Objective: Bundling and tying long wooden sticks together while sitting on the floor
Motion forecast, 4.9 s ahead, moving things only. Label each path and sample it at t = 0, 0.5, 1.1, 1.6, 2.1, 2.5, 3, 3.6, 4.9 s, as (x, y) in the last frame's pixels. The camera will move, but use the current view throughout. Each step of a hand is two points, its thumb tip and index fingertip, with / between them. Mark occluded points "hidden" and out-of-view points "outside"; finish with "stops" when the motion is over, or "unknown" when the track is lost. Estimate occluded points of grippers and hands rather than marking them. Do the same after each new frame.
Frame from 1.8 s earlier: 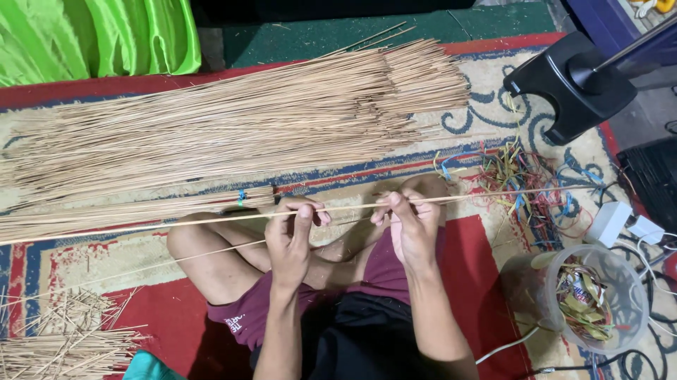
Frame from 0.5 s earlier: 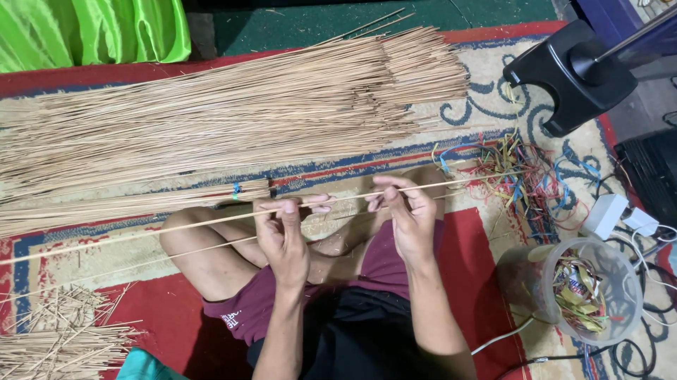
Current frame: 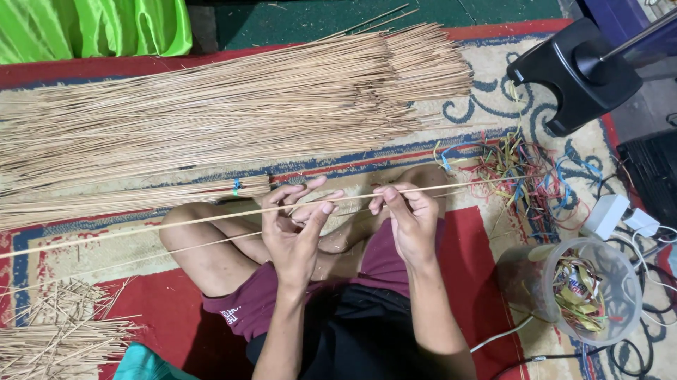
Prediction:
long thin wooden stick: (259, 211) (257, 213) (310, 210) (269, 209) (257, 211) (253, 209) (251, 209) (239, 213) (218, 219)
left hand: (329, 205)/(301, 191) (263, 208)/(296, 193) (330, 201)/(339, 206) (318, 201)/(326, 199) (323, 199)/(328, 198) (311, 195)/(322, 196) (299, 196)/(310, 198) (292, 197)/(302, 208) (313, 195)/(320, 193)
right hand: (387, 189)/(375, 192) (394, 187)/(382, 188) (349, 201)/(346, 207) (376, 194)/(363, 192) (378, 189)/(366, 189) (385, 187)/(371, 188) (384, 189)/(375, 187) (377, 192)/(368, 190) (353, 187)/(345, 193)

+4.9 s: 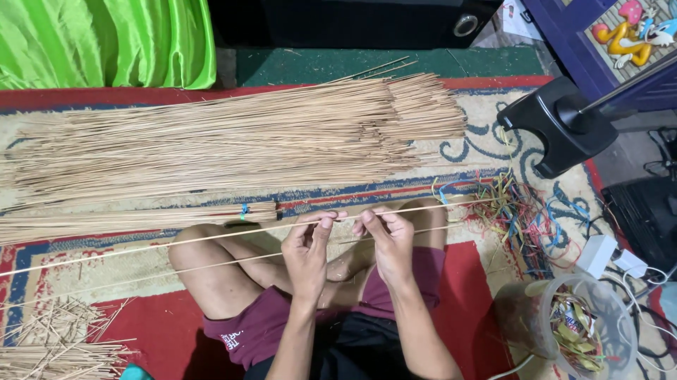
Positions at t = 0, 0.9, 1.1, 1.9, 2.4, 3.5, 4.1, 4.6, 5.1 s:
long thin wooden stick: (238, 233) (240, 215) (248, 207) (256, 201) (244, 209) (237, 205) (222, 224) (218, 210) (214, 233)
left hand: (328, 215)/(335, 213) (324, 202)/(320, 199) (317, 197)/(311, 195) (308, 197)/(296, 199) (320, 198)/(309, 201) (323, 199)/(308, 198) (326, 203)/(320, 203) (299, 203)/(291, 202) (311, 202)/(305, 206)
right hand: (364, 211)/(356, 216) (367, 203)/(362, 193) (373, 198)/(368, 193) (373, 201)/(366, 201) (379, 200)/(369, 201) (386, 202)/(370, 205) (394, 194)/(373, 203) (381, 206)/(373, 202) (383, 192)/(375, 199)

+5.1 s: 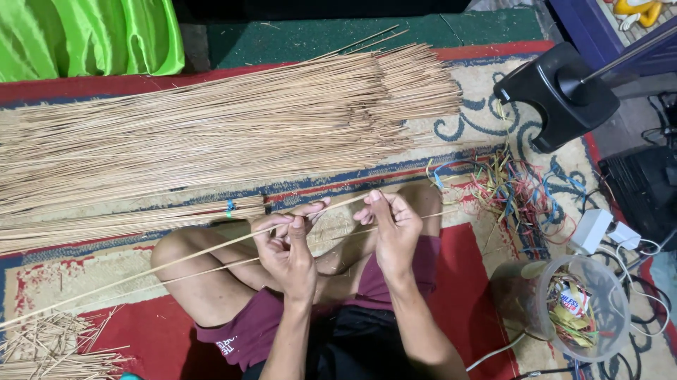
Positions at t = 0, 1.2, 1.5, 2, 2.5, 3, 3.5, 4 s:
long thin wooden stick: (188, 258) (196, 235) (196, 228) (195, 228) (187, 230) (178, 238) (178, 239) (184, 234)
left hand: (295, 215)/(288, 219) (300, 214)/(292, 216) (288, 213)/(280, 215) (284, 214)/(275, 216) (290, 212)/(280, 214) (321, 213)/(310, 213) (324, 217)/(314, 219) (289, 214)/(293, 204)
right hand: (374, 194)/(365, 202) (397, 196)/(371, 212) (367, 218)/(359, 213) (360, 219)/(357, 214) (365, 208)/(357, 207) (355, 205)/(357, 219) (352, 214)/(360, 224) (370, 210)/(374, 207)

